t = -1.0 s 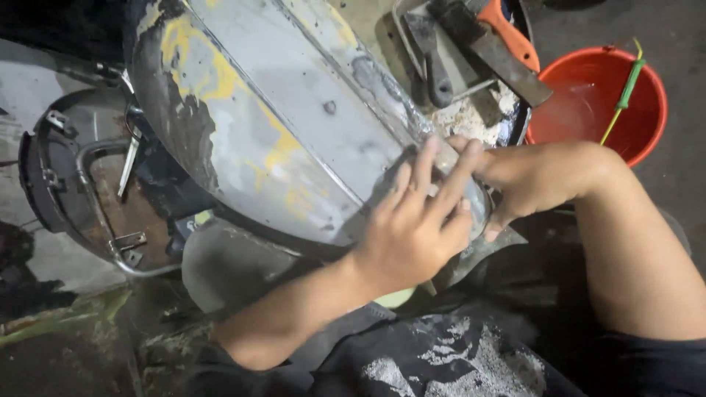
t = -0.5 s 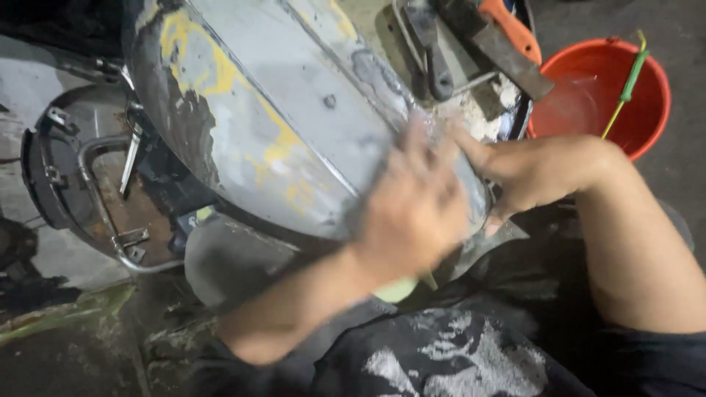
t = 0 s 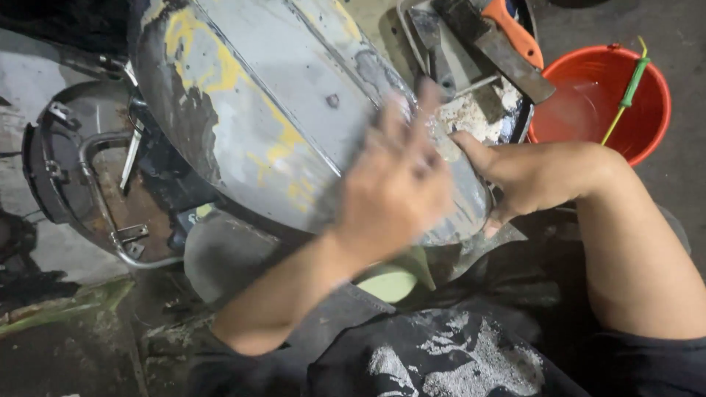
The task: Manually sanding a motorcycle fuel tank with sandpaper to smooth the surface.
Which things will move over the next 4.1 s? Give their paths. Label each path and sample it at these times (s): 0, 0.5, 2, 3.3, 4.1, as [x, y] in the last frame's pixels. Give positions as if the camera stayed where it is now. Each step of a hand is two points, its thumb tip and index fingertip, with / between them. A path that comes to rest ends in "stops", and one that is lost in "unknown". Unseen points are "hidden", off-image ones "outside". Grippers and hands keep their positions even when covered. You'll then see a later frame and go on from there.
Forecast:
folded reddish sandpaper: [381, 138] [349, 130] [364, 169] [368, 169] hidden
left hand: [447, 155]/[426, 169] [378, 138]/[374, 142] [397, 181]/[380, 165] [401, 174]/[384, 169] [459, 159]/[457, 119]
right hand: [489, 241]/[451, 125] [430, 186]/[424, 65] [424, 147]/[424, 83] [499, 233]/[461, 167] [495, 227]/[477, 190]

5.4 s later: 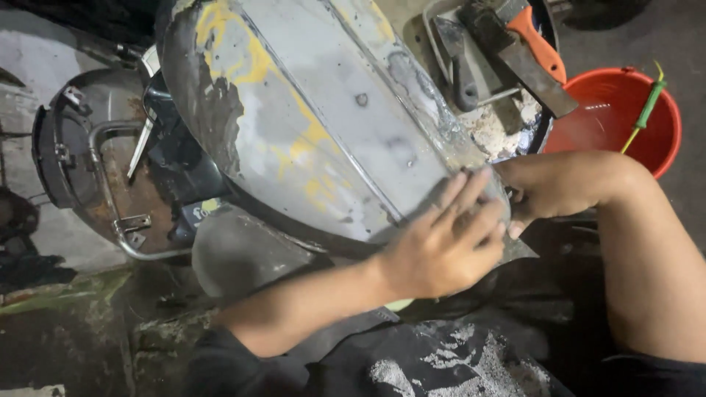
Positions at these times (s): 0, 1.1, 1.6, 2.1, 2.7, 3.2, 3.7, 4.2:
folded reddish sandpaper: [469, 179] [437, 146] [488, 182] [401, 94] [457, 159] [399, 106] [442, 170] [442, 158]
left hand: [506, 236]/[490, 239] [485, 194]/[480, 191] [514, 242]/[511, 241] [456, 151]/[448, 149] [485, 220]/[480, 225] [451, 161]/[443, 155] [477, 206]/[475, 215] [486, 192]/[480, 200]
right hand: [511, 238]/[489, 221] [515, 236]/[480, 200] [517, 218]/[502, 217] [512, 241]/[478, 212] [512, 241]/[487, 202] [513, 241]/[481, 208] [512, 243]/[476, 201] [516, 240]/[481, 205]

